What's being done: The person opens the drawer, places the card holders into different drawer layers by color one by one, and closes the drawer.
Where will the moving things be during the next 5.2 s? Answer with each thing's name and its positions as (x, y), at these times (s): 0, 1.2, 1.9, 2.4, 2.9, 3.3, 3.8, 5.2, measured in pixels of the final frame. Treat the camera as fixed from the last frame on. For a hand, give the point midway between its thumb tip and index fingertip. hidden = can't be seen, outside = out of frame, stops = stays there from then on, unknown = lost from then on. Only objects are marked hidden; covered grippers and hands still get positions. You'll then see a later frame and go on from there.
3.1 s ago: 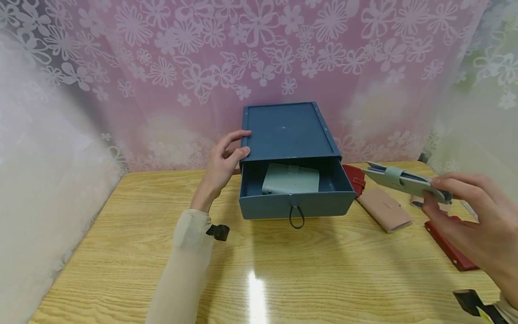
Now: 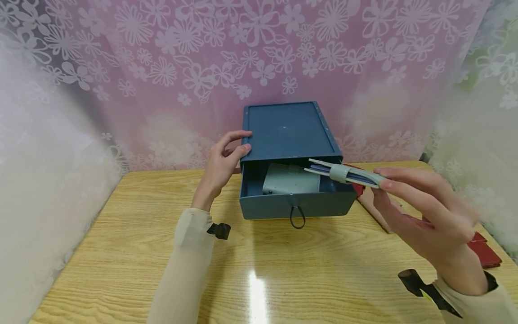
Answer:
pale green card holder: hidden (314, 172) (307, 171) (301, 170) stops

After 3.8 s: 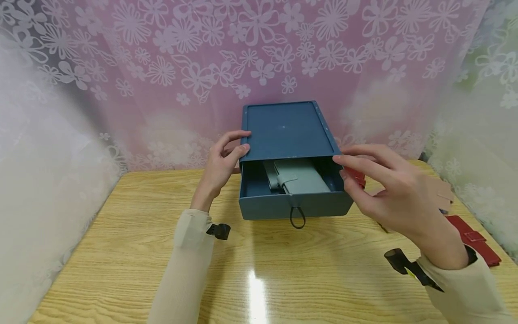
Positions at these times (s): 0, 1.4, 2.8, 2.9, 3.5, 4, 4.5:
blue plastic drawer: (295, 197) (295, 197) (295, 195) (295, 194) (294, 191) (293, 187) (293, 183)
right hand: (342, 170) (321, 222) (305, 221) (305, 221) (303, 216) (302, 210) (300, 204)

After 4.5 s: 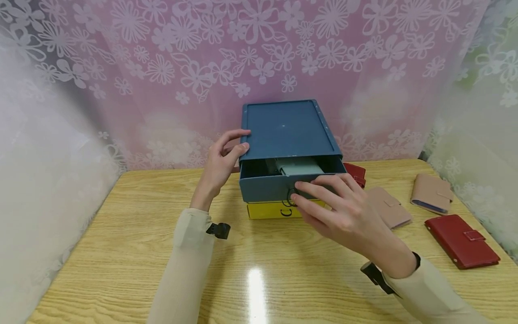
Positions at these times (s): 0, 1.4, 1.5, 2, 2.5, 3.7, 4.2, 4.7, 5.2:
blue plastic drawer: (293, 182) (291, 171) stops
yellow plastic drawer: (279, 203) (279, 203) (279, 203) (279, 203) (279, 203) (288, 194) stops
right hand: (300, 203) (297, 186) (297, 185) (296, 183) (301, 195) (302, 207) (301, 205) (301, 207) (300, 210)

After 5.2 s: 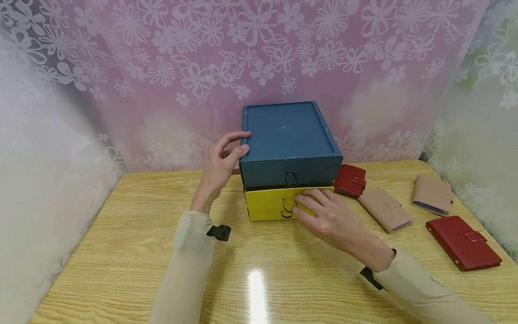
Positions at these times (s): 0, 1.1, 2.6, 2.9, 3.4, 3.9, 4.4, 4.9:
yellow plastic drawer: (289, 199) (290, 201) (291, 205) (292, 206) (292, 208) stops
right hand: (300, 211) (300, 218) (301, 229) (301, 230) (302, 233) (302, 235) (302, 237) (303, 240)

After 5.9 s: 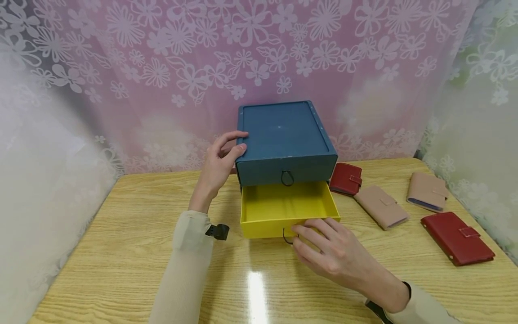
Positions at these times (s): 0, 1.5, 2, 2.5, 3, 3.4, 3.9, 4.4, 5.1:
right hand: (299, 245) (303, 242) (327, 221) (346, 204) (357, 197) (360, 194) (364, 195) (369, 199) (372, 202)

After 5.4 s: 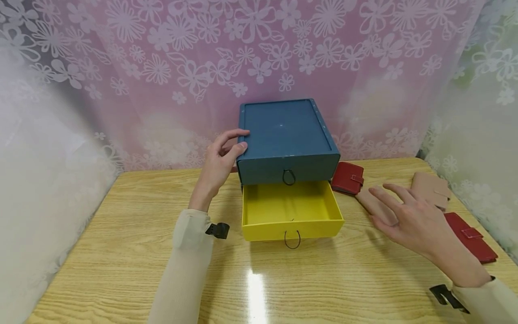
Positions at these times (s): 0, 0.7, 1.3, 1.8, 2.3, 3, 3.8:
right hand: (372, 203) (377, 213) (376, 212) (377, 212) (380, 209) (385, 209) (388, 206)

